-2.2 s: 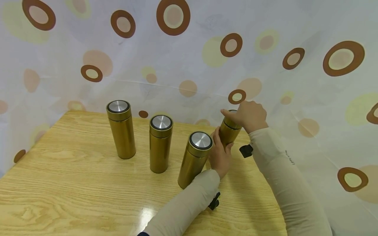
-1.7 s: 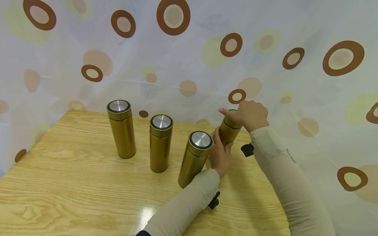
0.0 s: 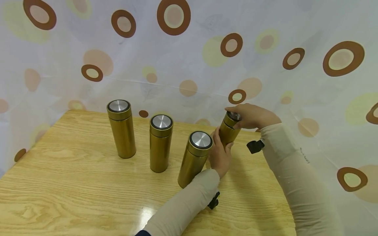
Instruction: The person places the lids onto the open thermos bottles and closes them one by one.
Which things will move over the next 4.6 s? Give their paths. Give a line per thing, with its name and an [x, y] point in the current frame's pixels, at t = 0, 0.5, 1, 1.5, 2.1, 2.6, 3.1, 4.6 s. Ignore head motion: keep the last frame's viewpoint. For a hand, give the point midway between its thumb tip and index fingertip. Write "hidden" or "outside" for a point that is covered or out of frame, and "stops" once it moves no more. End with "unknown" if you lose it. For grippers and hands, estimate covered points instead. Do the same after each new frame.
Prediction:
right hand: [232, 118] [231, 117] [233, 121] [233, 119] [234, 114] [234, 116] [227, 113] [232, 119]

